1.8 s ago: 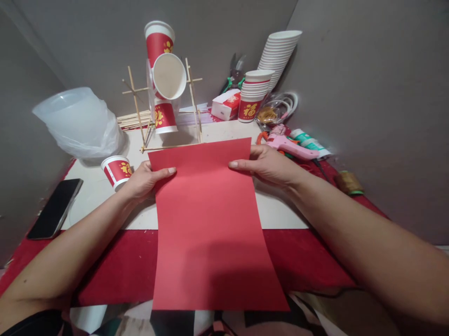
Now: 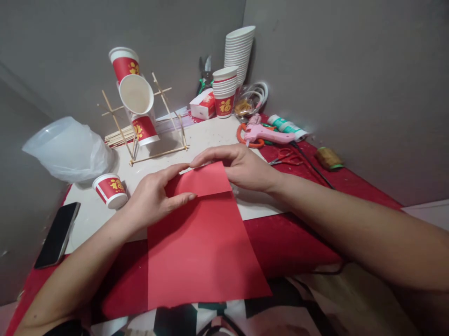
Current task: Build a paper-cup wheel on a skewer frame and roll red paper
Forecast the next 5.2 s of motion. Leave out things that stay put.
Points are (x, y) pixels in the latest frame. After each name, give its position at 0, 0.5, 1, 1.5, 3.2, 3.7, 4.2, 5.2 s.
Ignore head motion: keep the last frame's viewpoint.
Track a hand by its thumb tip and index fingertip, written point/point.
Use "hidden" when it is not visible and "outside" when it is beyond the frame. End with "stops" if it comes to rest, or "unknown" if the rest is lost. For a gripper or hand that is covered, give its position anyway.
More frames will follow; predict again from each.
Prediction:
red paper sheet: (200, 233) (199, 227) (200, 218) (208, 220) (189, 214) (183, 212) (169, 206) (164, 207)
left hand: (196, 195)/(192, 166) (180, 181)/(177, 166) (171, 172)/(167, 158) (179, 186)/(184, 162) (134, 203)/(126, 197) (144, 201)/(143, 199) (126, 207)/(136, 194) (130, 208)/(132, 202)
right hand: (202, 175)/(195, 173) (205, 177)/(203, 182) (203, 179)/(191, 174) (202, 166)/(208, 170) (207, 172)/(205, 173) (201, 175)/(205, 175) (198, 179)/(197, 177) (201, 193)/(199, 196)

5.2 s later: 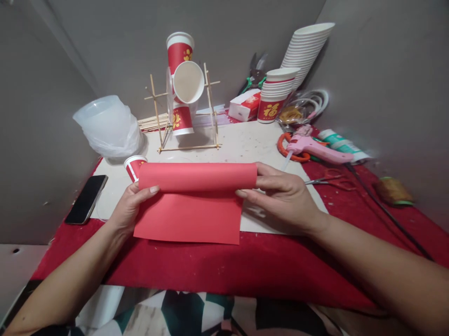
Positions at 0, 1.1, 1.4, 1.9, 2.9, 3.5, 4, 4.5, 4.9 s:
red paper sheet: (194, 196) (208, 202) (209, 204) (210, 227) (212, 212) (206, 198) (208, 202) (206, 197) (210, 204)
left hand: (161, 189)/(161, 184) (152, 179)/(155, 166) (148, 175)/(162, 178) (172, 208)/(182, 202) (176, 213)/(184, 202) (174, 201)/(176, 198) (175, 213)/(176, 213) (175, 212)/(178, 205) (178, 220)/(179, 213)
right hand: (238, 190)/(235, 194) (232, 199)/(228, 188) (235, 199)/(232, 190) (242, 214)/(229, 202) unknown

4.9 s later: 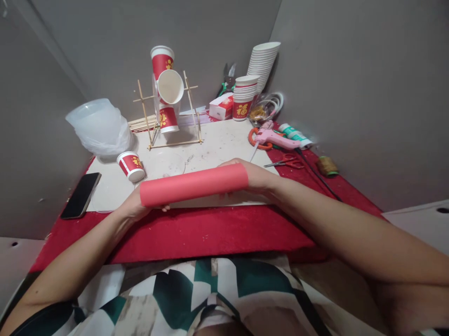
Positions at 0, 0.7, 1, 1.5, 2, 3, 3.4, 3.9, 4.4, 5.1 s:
red paper sheet: (194, 185) (192, 183) (192, 182) (190, 181) (191, 180) (196, 173) (199, 169) (201, 166) (214, 151) (216, 159)
left hand: (169, 201)/(170, 197) (168, 196)/(165, 197) (165, 192)/(166, 195) (164, 189)/(164, 189) (165, 188)/(161, 189) (160, 186)/(160, 183) (156, 175)/(164, 179) (150, 173)/(159, 180) (161, 179)/(169, 174) (149, 168)/(166, 175)
right hand: (219, 187)/(211, 188) (218, 187)/(207, 189) (215, 186)/(205, 186) (215, 184)/(203, 183) (214, 180)/(207, 182) unknown

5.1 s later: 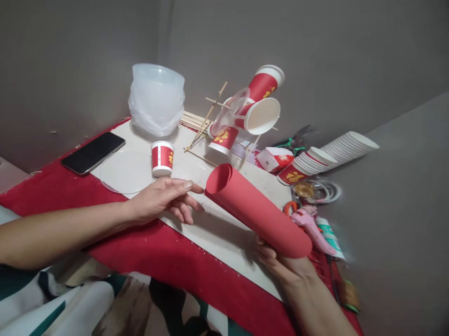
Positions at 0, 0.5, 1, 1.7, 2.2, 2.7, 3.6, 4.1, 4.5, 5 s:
red paper sheet: (256, 210) (244, 229) (231, 228) (225, 214) (223, 213) (249, 227) (230, 214) (227, 208) stops
left hand: (199, 184)/(202, 195) (199, 219)/(197, 230) (192, 226)/(191, 230) (191, 221)/(183, 225) (188, 217)/(176, 220) unknown
right hand: (264, 232)/(265, 233) (264, 232)/(268, 250) (247, 245)/(244, 251) (261, 243)/(242, 233) (268, 243)/(248, 239) (276, 248)/(269, 257) (279, 234)/(272, 243) (266, 222)/(247, 220) (261, 224)/(242, 216) (256, 235)/(238, 219)

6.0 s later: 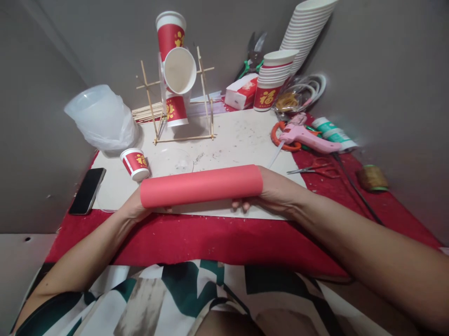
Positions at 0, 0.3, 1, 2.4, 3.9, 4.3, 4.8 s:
red paper sheet: (201, 187) (202, 187) (202, 188) (208, 173) (202, 182) (190, 164) (190, 166)
left hand: (172, 198)/(171, 192) (171, 201)/(170, 194) (170, 203)/(171, 193) (163, 181)/(165, 193) (169, 205)/(172, 206) (160, 185)/(162, 192) (159, 182)/(161, 186)
right hand: (228, 192)/(215, 190) (226, 194)/(219, 195) (228, 195)/(228, 201) (232, 184)/(232, 181) (232, 187)/(233, 184) (238, 159)/(237, 168) (243, 172)/(236, 166)

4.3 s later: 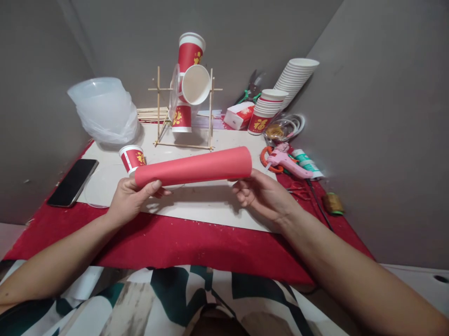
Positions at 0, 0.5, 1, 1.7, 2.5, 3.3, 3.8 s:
red paper sheet: (195, 168) (196, 170) (197, 170) (195, 173) (199, 178) stops
left hand: (165, 184)/(163, 191) (164, 181)/(162, 185) (166, 185)/(167, 185) (167, 184)/(167, 184) (170, 183)/(172, 187) (172, 189)/(171, 195) (173, 187)/(172, 191)
right hand: (238, 171)/(235, 179) (247, 181)/(236, 176) (241, 177)/(236, 191) (232, 182)/(232, 183) (225, 187)/(224, 195) (224, 188)/(221, 193) (224, 190)/(225, 201)

